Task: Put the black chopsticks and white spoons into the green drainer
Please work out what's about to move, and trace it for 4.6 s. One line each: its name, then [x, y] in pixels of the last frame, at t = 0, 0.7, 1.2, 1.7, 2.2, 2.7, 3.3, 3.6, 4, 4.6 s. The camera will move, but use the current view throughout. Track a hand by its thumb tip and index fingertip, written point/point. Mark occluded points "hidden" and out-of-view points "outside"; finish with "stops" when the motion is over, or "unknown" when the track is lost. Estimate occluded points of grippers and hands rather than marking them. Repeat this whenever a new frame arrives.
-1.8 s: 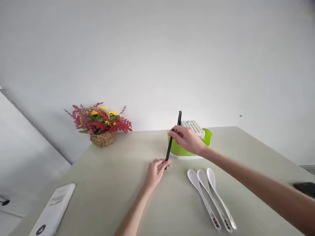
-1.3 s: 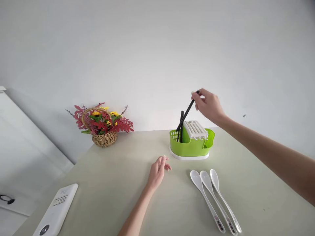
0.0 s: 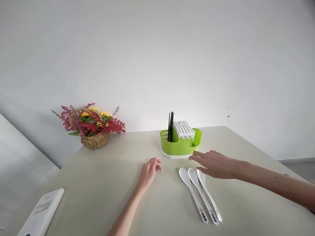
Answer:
white spoon: [209, 193] [210, 188] [190, 129] [172, 132] [172, 140] stops
white spoon: [201, 194] [201, 194] [201, 194] [201, 194] [201, 194] [201, 194] [203, 190] [186, 134] [170, 127] [165, 139]
right hand: [198, 166]/[190, 163] [205, 163]/[203, 168] [205, 116]/[199, 118] [185, 125]/[176, 126] [178, 139]/[174, 141] [188, 162]/[181, 163] [195, 163]/[196, 169] [195, 120]/[194, 123] [177, 119]/[177, 119] [172, 137]/[170, 140]

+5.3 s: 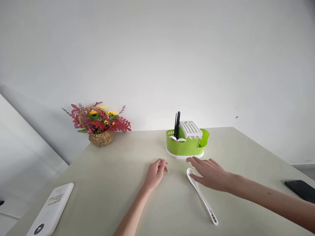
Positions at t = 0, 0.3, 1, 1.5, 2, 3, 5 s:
green drainer with white rack: [187, 143] [187, 143] [187, 143] [187, 143] [187, 143] [210, 135] [218, 135]
white spoon: [201, 195] [200, 199] [176, 117] [168, 136] hidden hidden hidden
right hand: [192, 173]/[188, 165] [193, 182]/[187, 179] [179, 108]/[179, 111] [167, 129]/[169, 133] [169, 139]/[168, 132] [214, 135]/[215, 119] [218, 121]/[216, 122]

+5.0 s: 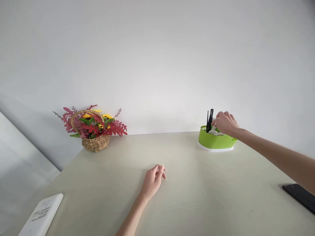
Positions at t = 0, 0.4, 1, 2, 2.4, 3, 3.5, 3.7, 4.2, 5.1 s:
green drainer with white rack: [216, 138] [217, 137] [220, 136] [220, 136] [220, 136] [220, 136] [211, 136] [206, 137] [192, 147] [186, 170]
black chopsticks: [210, 121] [210, 121] [210, 121] [210, 121] [210, 121] [210, 121] [210, 121] [210, 121] [210, 121] [197, 149]
left hand: [164, 166]/[167, 173] [163, 166]/[166, 172] [164, 166]/[166, 173] [165, 167]/[167, 172] [165, 166]/[167, 172] [165, 166]/[167, 172] [166, 166]/[167, 173] [165, 165]/[167, 171] [157, 160]/[159, 161] [184, 133]/[181, 139]
right hand: [215, 124]/[213, 125] [215, 125]/[215, 126] [214, 121]/[203, 118] [209, 181]/[200, 167] [210, 179]/[201, 166] [231, 147]/[237, 136] [216, 154]/[221, 140] [210, 157]/[216, 142] [201, 171]/[203, 152] [202, 201]/[203, 177]

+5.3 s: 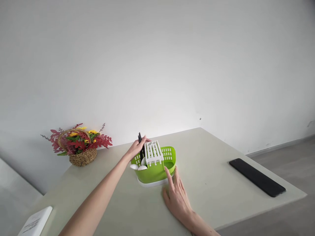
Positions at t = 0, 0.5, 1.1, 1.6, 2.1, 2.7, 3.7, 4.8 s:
black chopsticks: [141, 146] [116, 142] [90, 199] [86, 210] [82, 223] [74, 212] stops
white spoon: [142, 168] [142, 168] [142, 168] [142, 168] [142, 168] [142, 168] [137, 160] [131, 160]
white spoon: [134, 167] [134, 167] [134, 167] [134, 167] [134, 167] [134, 167] [137, 160] [132, 160]
left hand: [147, 137]/[151, 142] [99, 132]/[107, 129] [99, 171]/[101, 172] [101, 177]/[101, 174] [106, 180]/[103, 174] [119, 165]/[123, 154] [142, 166]/[139, 164] [132, 144]/[130, 149]

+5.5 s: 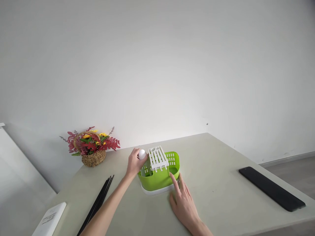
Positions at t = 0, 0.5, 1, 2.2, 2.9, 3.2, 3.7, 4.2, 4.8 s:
white spoon: [142, 156] [143, 160] [145, 162] [140, 160] [140, 157] [141, 154] [139, 144] [116, 166] [112, 200]
white spoon: hidden hidden hidden [141, 160] [142, 156] [142, 148] [141, 141] [120, 161] [119, 195]
white spoon: hidden hidden hidden [142, 158] [143, 155] [143, 145] [142, 141] [122, 160] [117, 192]
left hand: [147, 156]/[144, 157] [147, 162]/[148, 159] [147, 166]/[150, 162] [144, 150]/[139, 155] [143, 141]/[138, 146] [144, 136]/[139, 140] [140, 129]/[137, 133] [123, 147]/[121, 151] [127, 175]/[121, 178]

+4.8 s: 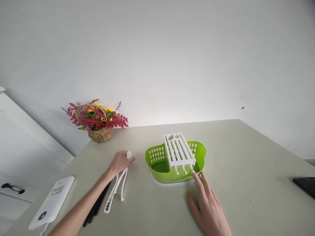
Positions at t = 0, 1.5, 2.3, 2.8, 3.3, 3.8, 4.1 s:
green drainer with white rack: [176, 161] [176, 161] [164, 148] [141, 136] [130, 139] [126, 140] [126, 140]
white spoon: [115, 187] [114, 195] stops
white spoon: [120, 178] [129, 174] stops
left hand: [133, 157]/[126, 161] [136, 137]/[135, 138] [178, 140]/[175, 126] [140, 127]/[143, 118] [127, 130]/[129, 122] [173, 169]/[169, 182] [183, 192]/[173, 208]
right hand: [192, 193]/[192, 172] [192, 194]/[193, 173] [193, 192]/[197, 171] [192, 191]/[195, 170] [192, 193]/[196, 172] [193, 194]/[192, 175] [190, 195]/[189, 178]

